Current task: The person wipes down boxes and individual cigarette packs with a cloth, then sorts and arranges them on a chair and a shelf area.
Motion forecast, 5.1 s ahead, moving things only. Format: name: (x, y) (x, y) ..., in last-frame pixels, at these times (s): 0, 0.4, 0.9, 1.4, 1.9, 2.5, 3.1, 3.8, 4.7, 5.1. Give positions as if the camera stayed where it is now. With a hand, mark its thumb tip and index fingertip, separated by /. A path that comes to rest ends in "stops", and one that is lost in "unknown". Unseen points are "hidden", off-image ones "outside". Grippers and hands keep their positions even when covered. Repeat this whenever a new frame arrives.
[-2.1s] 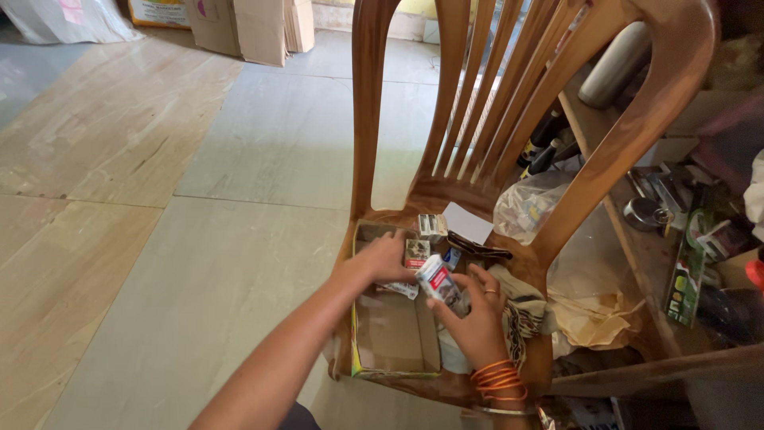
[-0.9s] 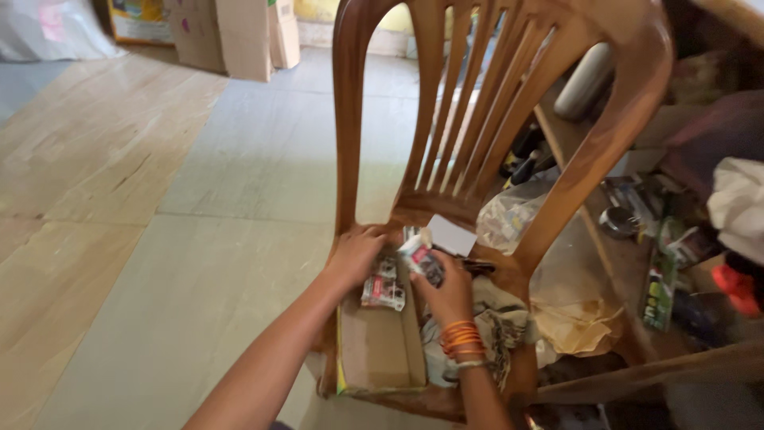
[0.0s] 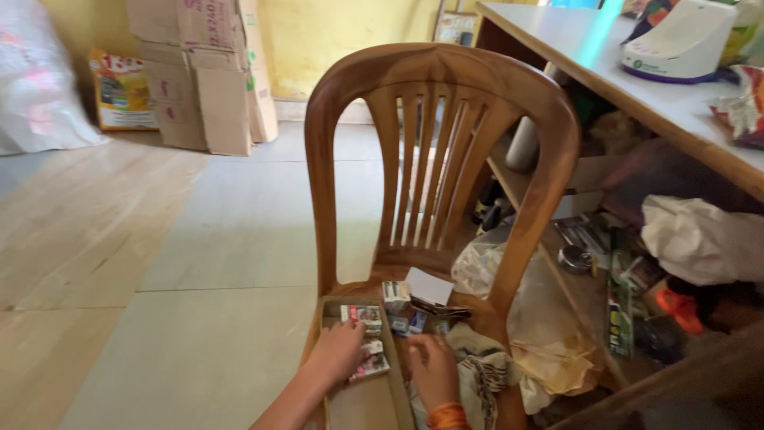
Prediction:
off-white cloth with striped edge: (480, 373) (480, 373) (480, 373) (480, 373) (463, 383) (455, 381) outside outside outside outside
red-labelled cigarette pack: (370, 363) (372, 368) (366, 365) (357, 338) (364, 347) stops
small blue and white pack: (417, 322) (417, 322) (417, 322) (417, 322) (417, 322) hidden hidden outside outside outside
left hand: (365, 355)/(360, 331) (365, 326)/(368, 301) (359, 321)/(365, 292) (337, 346)/(337, 321) (425, 358)/(426, 337) (427, 345)/(422, 315) outside/(466, 414) outside outside outside
right hand: (412, 348)/(410, 342) (415, 363)/(414, 356) (380, 374)/(379, 357) (374, 348)/(366, 338) (456, 409)/(465, 392) (444, 390)/(448, 373) outside outside outside outside

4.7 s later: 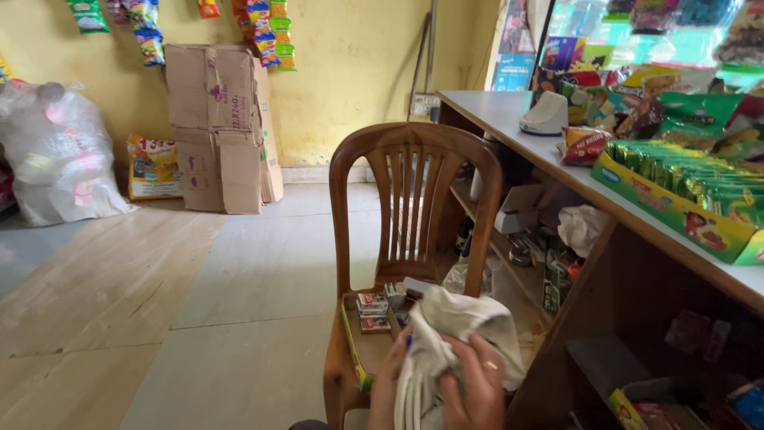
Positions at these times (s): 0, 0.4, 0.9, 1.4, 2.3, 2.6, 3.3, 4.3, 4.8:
off-white cloth with striped edge: (451, 346) (456, 370) (435, 356) (414, 349) (412, 364) (404, 366) (407, 364) (423, 356) (431, 354)
small blue and white pack: (408, 340) (411, 339) (405, 347) (385, 335) (365, 324) (377, 330) stops
left hand: (398, 344)/(413, 325) (397, 341)/(399, 318) (394, 343)/(404, 325) (369, 329)/(405, 333) (369, 333)/(363, 315) (374, 328)/(368, 323) (421, 307)/(416, 303) (419, 284)/(414, 283) (399, 315)/(402, 309)
right hand: (453, 376)/(450, 352) (451, 397)/(448, 373) (455, 374)/(447, 338) (416, 382)/(405, 344) (422, 357)/(418, 347) (412, 357)/(411, 350) (415, 365)/(412, 353) (432, 350)/(431, 341) (440, 355)/(440, 344)

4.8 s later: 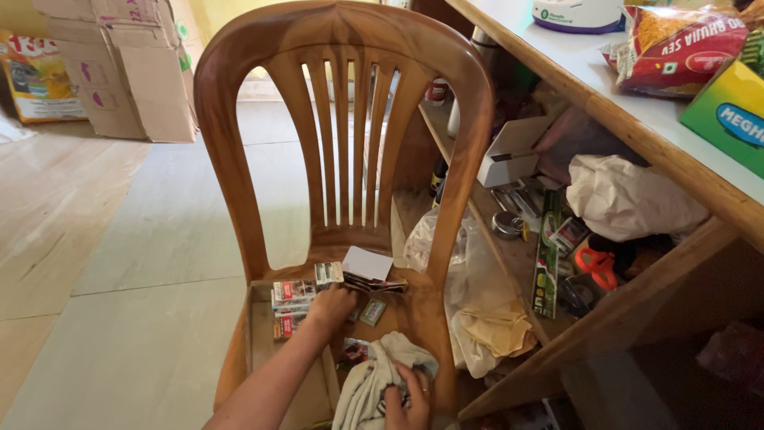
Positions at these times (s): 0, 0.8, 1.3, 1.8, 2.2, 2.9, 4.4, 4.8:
off-white cloth with striped edge: (382, 376) (353, 399) outside outside outside outside (399, 395) (341, 370)
small blue and white pack: hidden (313, 357) outside outside outside hidden hidden (296, 368)
small blue and white pack: (341, 321) (341, 321) (341, 321) (341, 321) (341, 321) (341, 321) (363, 292) hidden
left hand: (344, 306)/(349, 296) (298, 398)/(357, 378) outside/(299, 398) outside outside (245, 333)/(280, 329) (365, 294)/(366, 284) (315, 345)/(344, 324)
right hand: (392, 384)/(395, 363) (347, 427)/(345, 381) outside outside outside outside (418, 390)/(424, 368) (349, 397)/(350, 368)

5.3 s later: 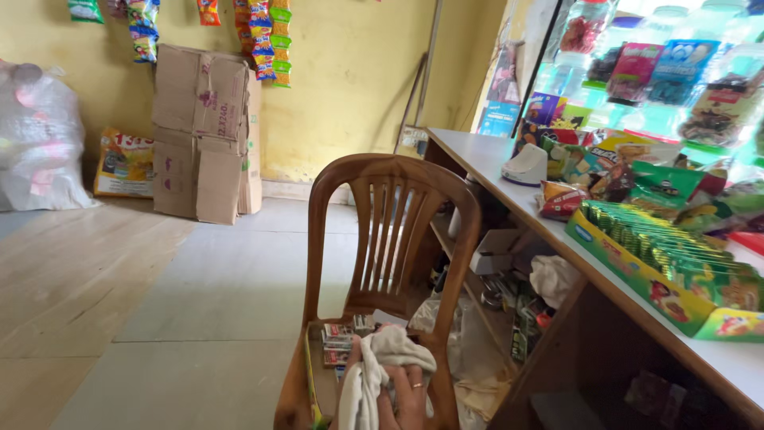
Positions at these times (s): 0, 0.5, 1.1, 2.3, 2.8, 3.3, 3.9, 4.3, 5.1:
off-white cloth with striped edge: (384, 370) (375, 401) (372, 395) (405, 390) (394, 396) (420, 394) (433, 401) (406, 371) (433, 409)
flat red and green cigarette pack: (379, 376) (379, 376) (379, 376) (379, 376) (379, 376) (379, 376) (397, 379) (395, 376) (390, 367)
left hand: (361, 342)/(390, 332) (350, 355)/(377, 327) (356, 343)/(380, 338) (352, 360)/(352, 350) (351, 359)/(354, 351) (369, 358)/(368, 346) (396, 380)/(392, 361) (393, 351)/(411, 350) (371, 347)/(380, 354)
right hand: (384, 387)/(385, 364) (379, 395)/(391, 375) (376, 412)/(376, 385) (413, 370)/(417, 364) (397, 380)/(400, 374) (423, 384)/(420, 378) (430, 386)/(424, 379) (403, 374)/(408, 357) (445, 390)/(448, 373)

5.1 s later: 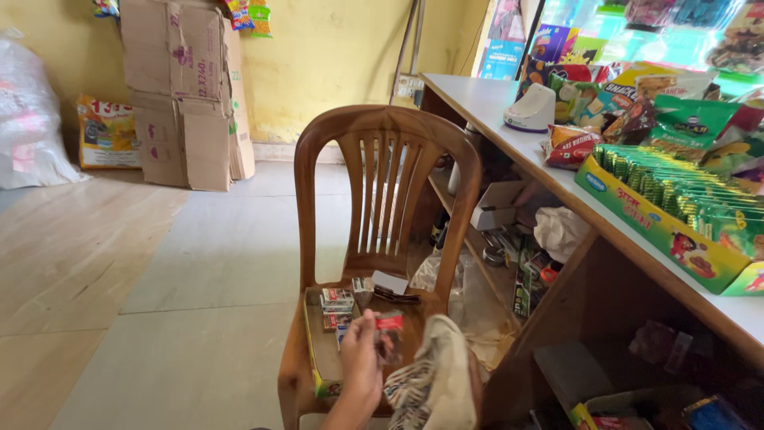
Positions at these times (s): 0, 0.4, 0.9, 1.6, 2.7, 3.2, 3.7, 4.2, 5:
off-white cloth with striped edge: (432, 376) (401, 324) (380, 337) (414, 352) (397, 341) (407, 359) (414, 350) (419, 362) (441, 358)
flat red and green cigarette pack: (388, 334) hidden hidden (345, 341) (347, 368) stops
rubber-banded bundle of white cigarette packs: (363, 287) (363, 287) (363, 287) (363, 287) (366, 280) (372, 283) (385, 344) (388, 357) (385, 371)
left hand: (365, 317)/(375, 323) (362, 318)/(394, 316) (345, 330)/(377, 322) (345, 332)/(340, 321) (367, 291)/(364, 272) (366, 283)/(363, 280) (395, 356)/(381, 332) (398, 381)/(382, 344) (405, 395)/(391, 345)
right hand: (444, 357)/(447, 340) (401, 319)/(407, 297) (377, 338)/(376, 313) (423, 332)/(429, 325) (404, 325)/(406, 318) (420, 345)/(424, 338) (436, 344)/(435, 325) (413, 375)/(434, 333) (459, 328)/(439, 313)

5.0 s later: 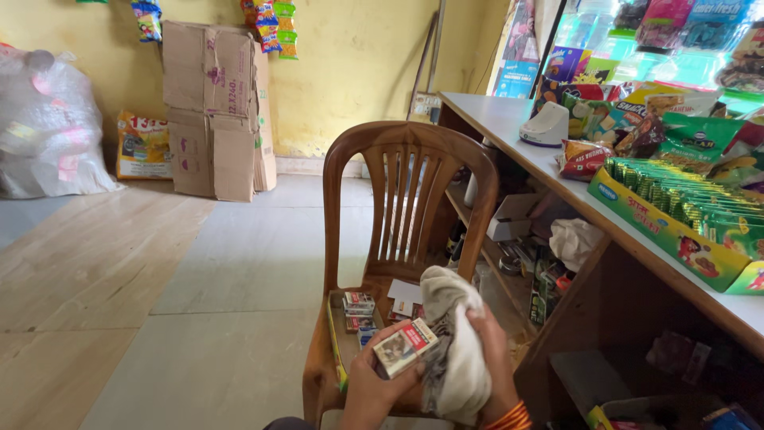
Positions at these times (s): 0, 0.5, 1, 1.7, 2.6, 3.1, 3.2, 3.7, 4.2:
off-white cloth with striped edge: (454, 340) (441, 347) (429, 322) (418, 348) (429, 338) (437, 344) (452, 347) (404, 350) (406, 359)
rubber-banded bundle of white cigarette packs: (405, 346) (393, 339) (392, 332) (394, 338) (400, 355) (411, 376) (424, 374) (377, 363) (369, 348)
left hand: (422, 367)/(410, 326) (395, 341)/(391, 315) (378, 332)/(393, 319) (391, 338)/(394, 330) (404, 364)/(403, 347) (427, 392)/(416, 348) (432, 408)/(426, 364) (367, 337)/(363, 323) (349, 320)/(356, 304)
right hand: (470, 314)/(452, 302) (449, 347)/(451, 325) (410, 351)/(419, 317) (419, 366)/(436, 344) (442, 342)/(441, 319) (450, 378)/(441, 349) (463, 367)/(453, 343) (421, 374)/(417, 344) (413, 388)/(415, 354)

